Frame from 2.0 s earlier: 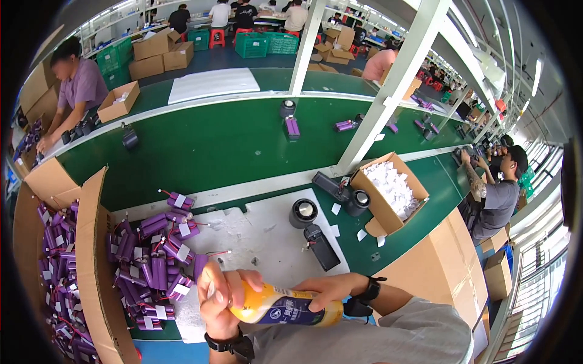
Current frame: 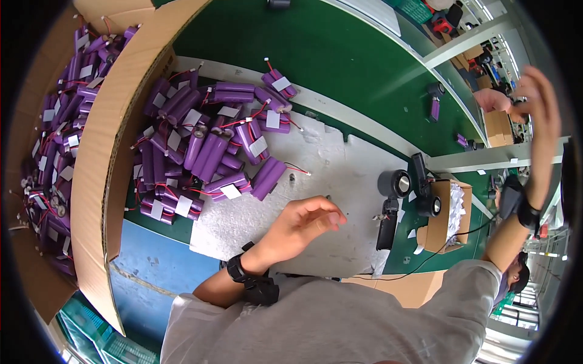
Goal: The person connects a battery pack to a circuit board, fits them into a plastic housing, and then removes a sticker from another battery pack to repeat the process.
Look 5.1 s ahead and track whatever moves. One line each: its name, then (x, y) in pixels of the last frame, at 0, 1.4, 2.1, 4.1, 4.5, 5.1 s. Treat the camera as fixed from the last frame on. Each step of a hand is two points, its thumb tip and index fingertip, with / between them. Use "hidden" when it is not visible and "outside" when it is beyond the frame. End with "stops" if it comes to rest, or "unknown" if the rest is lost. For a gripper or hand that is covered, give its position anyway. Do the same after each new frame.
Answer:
black fan housing: (279, 4) outside (376, 217) (376, 203) stops
purple battery pack: (268, 178) hidden (291, 185) (339, 143) (347, 139) (365, 161)
white sticker backing: hidden hidden hidden (380, 158) (386, 155) (397, 181)
left hand: (335, 218)/(341, 218) (264, 209)/(265, 196) (344, 223)/(353, 213) (383, 145)/(380, 130) (390, 143)/(384, 127) (401, 169)/(404, 148)
right hand: (524, 98)/(519, 78) (289, 2)/outside (401, 181)/(394, 180) unknown

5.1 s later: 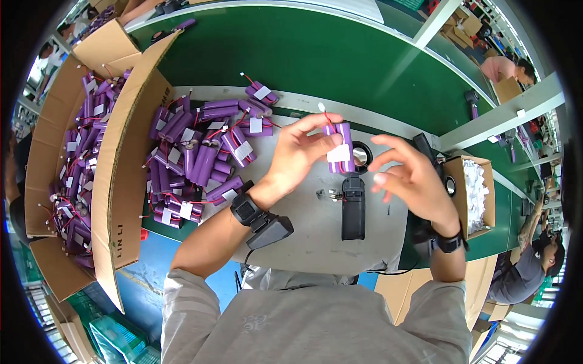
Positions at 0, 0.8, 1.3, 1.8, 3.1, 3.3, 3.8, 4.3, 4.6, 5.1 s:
black fan housing: (353, 194) (353, 168) (352, 158) (357, 164) (351, 168) stops
purple battery pack: (339, 147) (372, 157) (365, 173) (366, 179) hidden hidden (371, 178) hidden hidden hidden
small green circuit board: (327, 194) (334, 178) (333, 175) (338, 178) (334, 174) (335, 170) (334, 170) (335, 172) stops
white sticker backing: (338, 153) (375, 166) hidden hidden hidden hidden hidden hidden hidden hidden
left hand: (338, 139)/(338, 116) (340, 179)/(340, 164) (340, 171)/(345, 161) (339, 172)/(349, 165) (346, 175)/(344, 167) (349, 168)/(344, 166) (346, 167)/(346, 167) (344, 170)/(346, 167) (342, 173)/(348, 164) (338, 178)/(347, 166)
right hand: (378, 179)/(371, 150) (352, 168)/(369, 155) (347, 172)/(362, 165) (351, 177)/(358, 168) (355, 171)/(356, 171) (353, 172)/(354, 169) (353, 176)/(356, 169) (352, 176)/(353, 170) (355, 175)/(354, 169) (353, 180)/(353, 175)

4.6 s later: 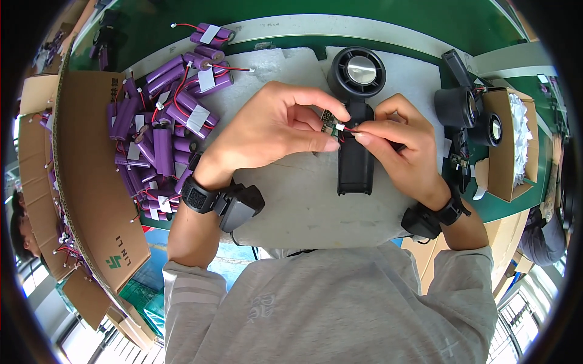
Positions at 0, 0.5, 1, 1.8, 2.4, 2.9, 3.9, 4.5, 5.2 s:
black fan housing: (357, 118) (357, 118) (357, 118) (357, 118) (357, 118) (357, 118) (357, 118) (353, 126) (338, 115)
purple battery pack: hidden hidden hidden (385, 149) (376, 151) (376, 147) (371, 168) (363, 166) (372, 155)
small green circuit board: (332, 124) (334, 130) (347, 118) (354, 128) (356, 127) (355, 127) (350, 136) (349, 134) (338, 124)
left hand: (334, 142)/(345, 123) (330, 148)/(343, 125) (340, 142)/(350, 115) (333, 140)/(353, 117) (331, 140)/(345, 122) (329, 137)/(345, 123) (331, 145)/(348, 126) (331, 138)/(348, 122) (311, 125)/(341, 114)

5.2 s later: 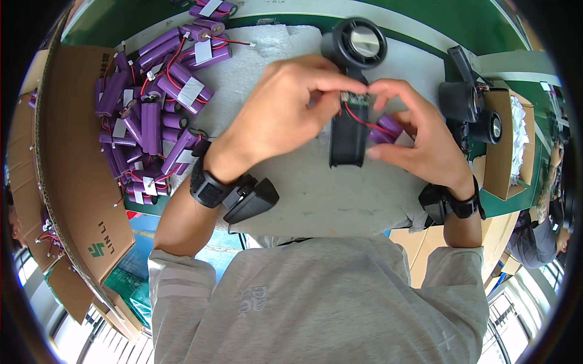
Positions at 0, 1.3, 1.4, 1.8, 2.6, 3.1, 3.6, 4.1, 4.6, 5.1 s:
black fan housing: (351, 93) (340, 89) (339, 91) (337, 91) (330, 96) (323, 94) (323, 93) (330, 84) (342, 76) (349, 78)
purple battery pack: (392, 133) (379, 100) (377, 102) (374, 101) (371, 108) (368, 114) (381, 114) (381, 114) (386, 147) (404, 138)
small green circuit board: (354, 98) (340, 78) (339, 79) (338, 80) (331, 86) (324, 90) (325, 92) (331, 82) (344, 78) (349, 85)
white sticker backing: (404, 139) (393, 107) (392, 107) (394, 104) (399, 104) (398, 108) (442, 89) (440, 48) stops
left hand: (324, 98)/(359, 89) (322, 91)/(344, 72) (320, 92)/(343, 73) (317, 92)/(340, 73) (311, 95)/(333, 77) (308, 98)/(330, 77) (308, 103)/(332, 81) (319, 98)/(340, 73) (330, 90)/(348, 69) (345, 95)/(356, 74)
right hand: (375, 142)/(373, 103) (393, 114)/(396, 106) (391, 115)/(395, 107) (389, 115)/(392, 108) (389, 120)/(390, 117) (387, 124)/(389, 120) (440, 109)/(443, 107) (392, 103)/(399, 54) (390, 155)/(369, 101) (410, 196)/(376, 94)

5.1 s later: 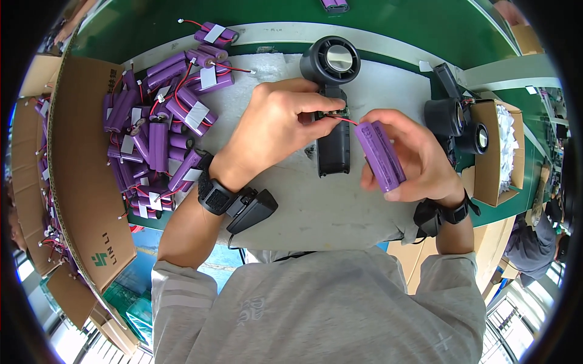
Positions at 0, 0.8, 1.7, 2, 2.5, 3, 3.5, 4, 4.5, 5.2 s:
black fan housing: (332, 107) (314, 100) (288, 100) (277, 94) (262, 85) (224, 121) outside stops
black fan housing: (445, 136) (445, 136) (445, 136) (445, 136) (445, 136) (445, 136) (435, 160) (416, 150) (331, 96) (361, 116)
purple battery pack: (380, 157) (334, 152) (311, 140) (305, 133) (290, 136) (266, 171) outside stops
purple battery pack: (207, 55) (207, 55) (207, 55) (207, 55) (207, 55) (207, 55) (207, 55) (203, 64) (302, 110) (404, 148)
small green circuit board: (333, 113) hidden hidden (313, 111) (305, 106) hidden hidden hidden hidden hidden
small green circuit board: hidden hidden hidden hidden hidden hidden hidden (411, 184) (381, 160) (338, 129)
left hand: (330, 122)/(339, 103) (321, 120)/(333, 101) (308, 119)/(321, 103) (308, 130)/(320, 103) (302, 133)/(314, 96) (287, 147)/(300, 105) (222, 105)/(225, 90) (211, 100)/(218, 87) (285, 183)/(312, 200) (339, 144)/(340, 122)
right hand: (386, 206)/(356, 120) (341, 179)/(336, 128) (327, 168)/(328, 143) (324, 164)/(326, 136) (317, 169)/(311, 117) (316, 177)/(300, 118) (434, 118)/(440, 63) (423, 145)/(426, 94) (332, 161)/(357, 89) (370, 135)/(383, 126)

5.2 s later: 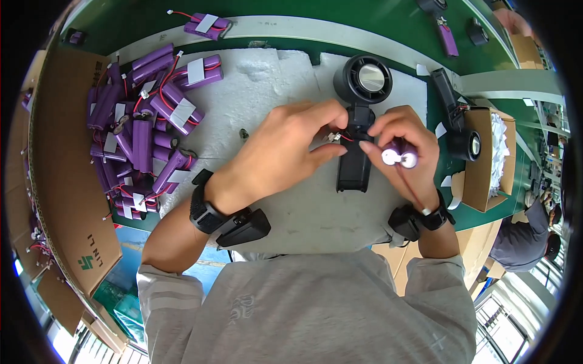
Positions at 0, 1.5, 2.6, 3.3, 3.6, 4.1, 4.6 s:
purple battery pack: (399, 155) (372, 162) (394, 150) (389, 162) (385, 160) (383, 161) (386, 156)
small green circuit board: (334, 136) (320, 138) hidden (347, 132) (336, 130) (342, 127) (349, 134)
left hand: (334, 152)/(337, 129) (316, 152)/(338, 143) (338, 132)/(330, 132) (350, 146)/(356, 142) (341, 147)/(355, 128) (334, 148)/(347, 120) (333, 146)/(355, 125)
right hand: (367, 143)/(383, 135) (340, 157)/(346, 147) (360, 142)/(365, 131) (363, 150)/(365, 140) (356, 147)/(357, 140) (353, 150)/(356, 144) (354, 151)/(360, 140)

